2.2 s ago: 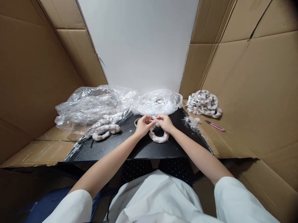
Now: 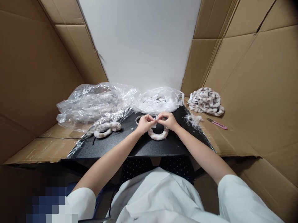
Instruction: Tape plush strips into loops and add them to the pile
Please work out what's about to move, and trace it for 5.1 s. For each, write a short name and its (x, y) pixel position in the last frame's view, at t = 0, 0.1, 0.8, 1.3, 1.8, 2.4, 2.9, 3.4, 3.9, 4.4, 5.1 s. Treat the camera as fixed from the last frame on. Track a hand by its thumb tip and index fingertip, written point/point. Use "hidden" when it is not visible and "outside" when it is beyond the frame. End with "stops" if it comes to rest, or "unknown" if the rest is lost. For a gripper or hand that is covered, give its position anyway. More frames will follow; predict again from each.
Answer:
right hand: (157, 121)/(158, 122) (157, 121)/(158, 123) (158, 122)/(157, 124) (157, 125)/(156, 123) (155, 124)/(155, 125) (189, 105)/(190, 110) (158, 122)/(157, 117) (159, 122)/(157, 122) (158, 121)/(156, 122) (162, 122)/(160, 121) (157, 118)/(158, 120)

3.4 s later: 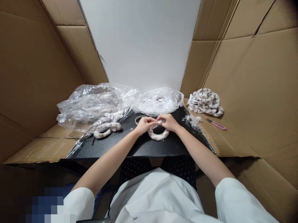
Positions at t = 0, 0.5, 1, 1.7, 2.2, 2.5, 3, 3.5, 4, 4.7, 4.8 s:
left hand: (159, 124)/(158, 123) (158, 125)/(157, 124) (158, 122)/(156, 123) (159, 123)/(156, 125) (159, 123)/(152, 120) (158, 123)/(153, 120) (155, 122)/(152, 119) (157, 123)/(153, 120) (153, 123)/(154, 118) (153, 118)/(153, 118) (153, 118)/(153, 118)
right hand: (158, 123)/(156, 122) (158, 121)/(156, 123) (162, 123)/(160, 121) (157, 119)/(157, 121) (155, 121)/(156, 123) (156, 122)/(156, 124) (156, 123)/(155, 125) (157, 123)/(157, 125) (160, 118)/(158, 119) (162, 110)/(157, 125) (162, 110)/(158, 124)

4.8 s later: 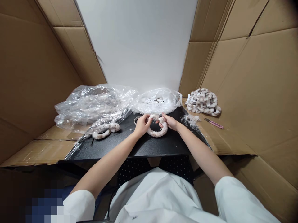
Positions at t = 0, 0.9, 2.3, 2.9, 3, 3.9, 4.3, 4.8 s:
white and brown plush strip: (158, 133) (157, 133) (206, 99) (206, 97) stops
white and brown plush strip: (109, 127) (109, 127) (109, 127) (109, 127) (109, 127) (128, 94) (140, 105) (142, 109)
left hand: (152, 119)/(152, 119) (151, 119)/(151, 120) (155, 123)/(157, 124) (102, 131)/(105, 129) (95, 128)/(100, 124) (125, 105)/(129, 105) (133, 105)/(127, 111) (123, 102)/(117, 108)
right hand: (160, 110)/(157, 124) (156, 124)/(157, 125) (203, 95)/(202, 94) (165, 107)/(162, 107) (140, 124)/(138, 123) (123, 91)/(127, 95) (141, 105)/(142, 107) (151, 114)/(153, 115)

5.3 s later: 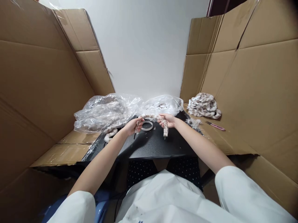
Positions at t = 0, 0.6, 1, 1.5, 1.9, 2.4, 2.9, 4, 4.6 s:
white and brown plush strip: (152, 117) (155, 125) (160, 119) (154, 126) (152, 132) (143, 126) (143, 122) (147, 121) (147, 121)
left hand: (142, 117)/(142, 121) (153, 129)/(153, 121) (156, 121)/(153, 126) (135, 126)/(139, 125) (133, 130)/(137, 128) (125, 125)/(123, 124) (123, 123)/(122, 122) (146, 123)/(149, 122) (146, 121)/(148, 124)
right hand: (159, 115)/(158, 119) (163, 127)/(163, 125) (177, 115)/(178, 113) (177, 120)/(177, 117) (166, 129)/(167, 124) (147, 127)/(146, 129) (162, 123)/(162, 124) (144, 122)/(144, 118) (146, 118)/(146, 114)

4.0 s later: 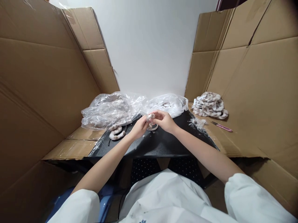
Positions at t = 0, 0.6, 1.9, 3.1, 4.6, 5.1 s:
white and brown plush strip: (151, 120) (151, 120) (95, 158) hidden (133, 115) (134, 115)
thin roll of tape: (152, 126) (152, 126) (152, 126) (152, 126) (138, 117) (139, 117)
left hand: (150, 121)/(153, 121) (151, 119)/(152, 122) (92, 148)/(92, 159) unknown
right hand: (149, 120)/(149, 116) (150, 116)/(150, 113) (93, 124)/(96, 128) (120, 154)/(122, 140) (162, 128)/(164, 121) (157, 131)/(158, 124)

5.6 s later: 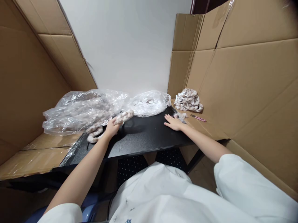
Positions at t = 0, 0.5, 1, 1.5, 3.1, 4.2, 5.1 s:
white and brown plush strip: (124, 117) (133, 126) (137, 122) (149, 130) (146, 133) stops
left hand: (122, 123)/(121, 122) (126, 129)/(126, 129) (131, 125)/(132, 119) (139, 126)/(141, 126) (138, 114)/(140, 117) (143, 118)/(140, 121) (145, 119)/(140, 122)
right hand: (163, 122)/(162, 116) (154, 137)/(151, 127) (160, 117)/(158, 113) (144, 125)/(144, 125) (150, 111)/(151, 110) (143, 113)/(146, 113) (146, 112)/(149, 112)

